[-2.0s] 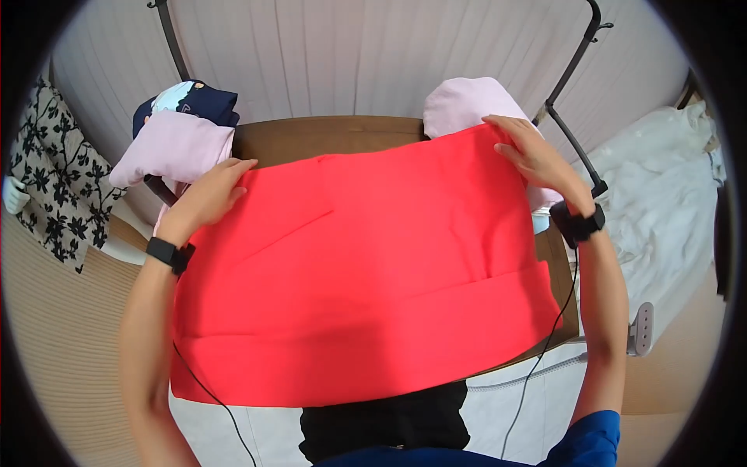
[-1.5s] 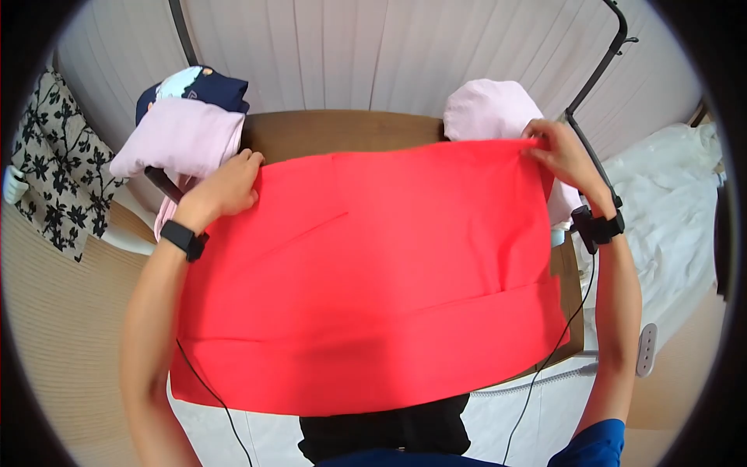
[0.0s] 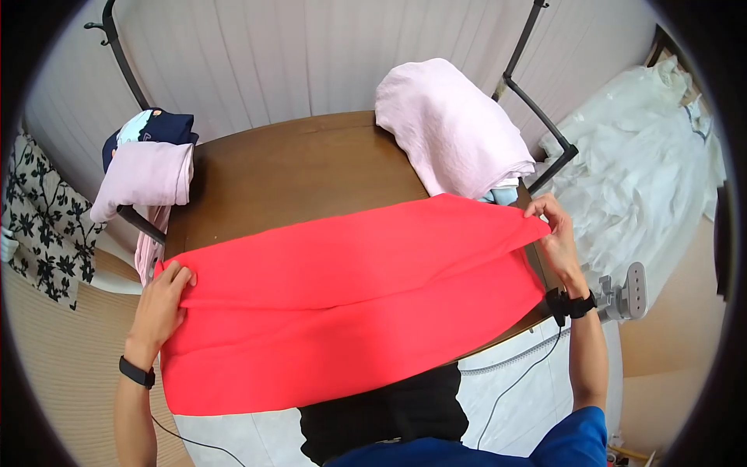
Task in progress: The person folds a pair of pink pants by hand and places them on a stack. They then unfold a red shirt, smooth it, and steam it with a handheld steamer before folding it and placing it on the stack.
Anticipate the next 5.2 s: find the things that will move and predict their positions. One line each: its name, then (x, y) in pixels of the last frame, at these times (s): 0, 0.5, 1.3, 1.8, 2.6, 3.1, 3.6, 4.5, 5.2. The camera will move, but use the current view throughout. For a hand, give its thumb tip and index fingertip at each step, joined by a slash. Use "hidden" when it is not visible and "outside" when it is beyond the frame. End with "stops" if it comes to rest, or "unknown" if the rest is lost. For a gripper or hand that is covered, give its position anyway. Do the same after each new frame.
left hand: (179, 303)/(186, 285) (177, 336)/(178, 308) (266, 346)/(247, 267) (256, 329)/(253, 269) (254, 322)/(241, 301) (257, 324)/(242, 301) (240, 307)/(232, 297) (230, 297)/(222, 286) (226, 314)/(211, 293)
right hand: (529, 223)/(529, 218) (515, 239)/(506, 229) (474, 159)/(446, 141) (477, 193)/(480, 166) (496, 205)/(507, 222) (504, 191)/(483, 191) (480, 173)/(476, 164) (483, 172)/(475, 162) (504, 170)/(499, 167)

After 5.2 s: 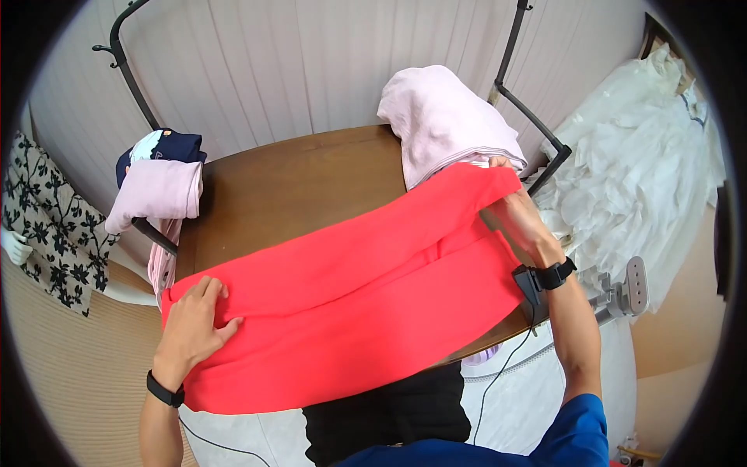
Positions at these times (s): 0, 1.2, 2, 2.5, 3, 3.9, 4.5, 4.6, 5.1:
red shirt with white heart print: (350, 304) (363, 309) (361, 310) (359, 298) (336, 317) (320, 322) (327, 321) (331, 318) (342, 295)
left hand: (232, 316)/(218, 296) (298, 407)/(320, 330) (237, 285)/(237, 282) (215, 237)/(215, 238) (229, 299)/(228, 285) (179, 330)/(182, 314) (237, 324)/(219, 274) (255, 332)/(228, 272) (244, 295)/(220, 245)
right hand: (491, 175)/(485, 173) (504, 252)/(512, 224) (479, 215)/(472, 202) (506, 168)/(491, 160) (525, 229)/(498, 220) (522, 256)/(495, 233) (487, 310)/(473, 242) (489, 310)/(478, 242) (498, 291)/(486, 224)

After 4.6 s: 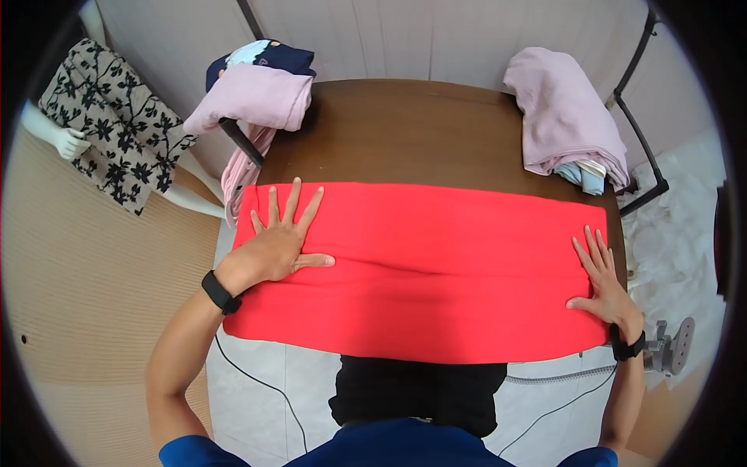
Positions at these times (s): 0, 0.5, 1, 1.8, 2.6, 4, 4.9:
red shirt with white heart print: (420, 271) (437, 250) (429, 242) (429, 243) (402, 243) (491, 256) (533, 258)
left hand: (332, 264)/(319, 194) (331, 222)/(315, 165) (271, 158)/(272, 153) (264, 144)/(269, 147) (271, 171)/(263, 164) (296, 82)/(320, 86) (514, 192)/(520, 166)
right hand: (564, 313)/(575, 240) (577, 297)/(585, 226) unknown

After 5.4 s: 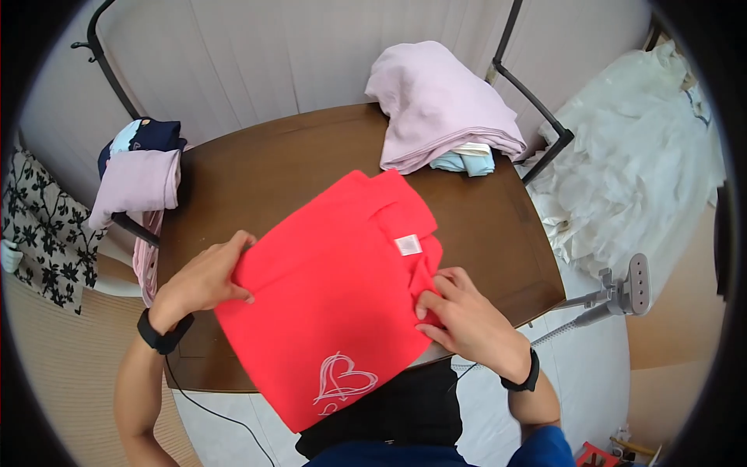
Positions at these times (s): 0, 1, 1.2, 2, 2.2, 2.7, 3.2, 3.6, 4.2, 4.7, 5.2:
red shirt with white heart print: (333, 298) (329, 281) (329, 279) (325, 265) (327, 262) (332, 262) (328, 267) (328, 266) (321, 239) (309, 237) (324, 227)
left hand: (251, 300)/(250, 247) (264, 201)/(253, 208) (262, 214)/(247, 213) (260, 176)/(251, 183) (262, 170)/(254, 176) (269, 187)/(262, 167) (269, 212)/(267, 157) (278, 204)/(279, 168) (244, 149)/(239, 135) (253, 239)/(232, 217) (279, 238)/(279, 186)
right hand: (425, 328)/(425, 310) (383, 198)/(392, 184) (386, 206)/(397, 197) (388, 176)/(402, 176) (388, 172)/(404, 173) (399, 183)/(416, 172) (402, 203)/(406, 179) (403, 200)/(408, 185) (418, 149)/(413, 128) (389, 244)/(425, 240) (382, 205)/(386, 194)

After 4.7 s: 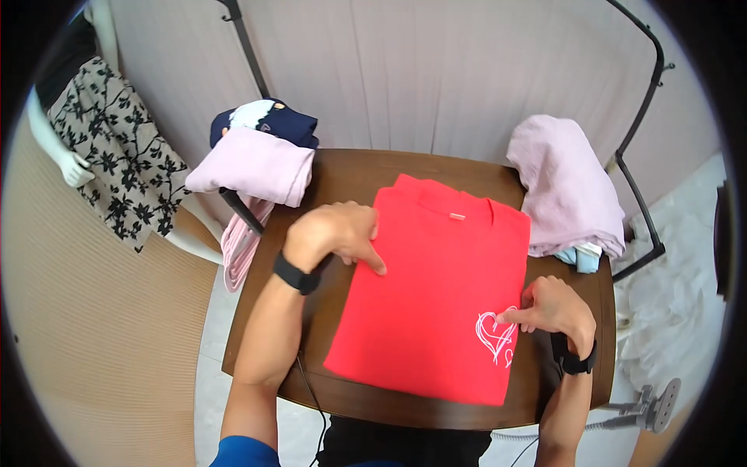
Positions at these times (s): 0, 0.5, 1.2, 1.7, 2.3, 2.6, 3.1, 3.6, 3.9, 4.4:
red shirt with white heart print: (434, 290) (448, 284) (451, 251) (442, 250) (450, 249) (472, 220) (459, 243) (449, 275) stops
left hand: (379, 274)/(360, 242) (403, 279)/(416, 228) (393, 196)/(392, 172) (391, 227)/(394, 206) (387, 206)/(400, 181) (383, 177)/(388, 158) (377, 156)/(375, 164) (385, 216)/(387, 198) (376, 243)/(388, 218) (414, 278)/(427, 245)
right hand: (501, 318)/(528, 322) (505, 280)/(510, 270) (536, 247)/(533, 224) (510, 259)/(504, 253) (534, 246)/(531, 241) (572, 237)/(566, 217) (556, 255)/(570, 204) (516, 282)/(530, 239) (513, 292)/(529, 246) (513, 311)/(502, 292)

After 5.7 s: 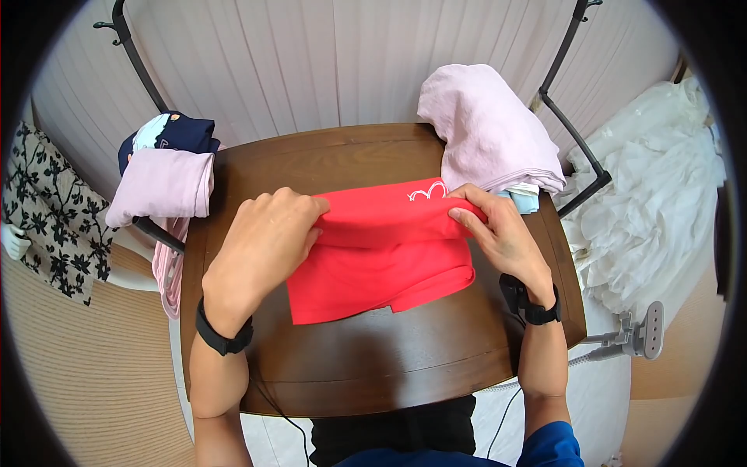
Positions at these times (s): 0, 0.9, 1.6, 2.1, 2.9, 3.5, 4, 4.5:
red shirt with white heart print: (383, 250) (380, 240) (373, 251) (404, 200) (439, 167) (384, 165) (361, 182) (365, 282)
left hand: (311, 229)/(309, 217) (302, 178)/(303, 176) (316, 249)/(318, 239) (354, 288)/(342, 262) (347, 173)/(377, 191) (261, 121)/(295, 115) (271, 122)/(287, 122) (284, 344)/(287, 327)
right hand: (453, 211)/(449, 210) (483, 184)/(467, 190) (404, 173)/(398, 179) (466, 148)/(469, 79) (530, 59)/(516, 12) (486, 103)/(488, 50) (469, 167)/(465, 121) (475, 329)/(448, 299)

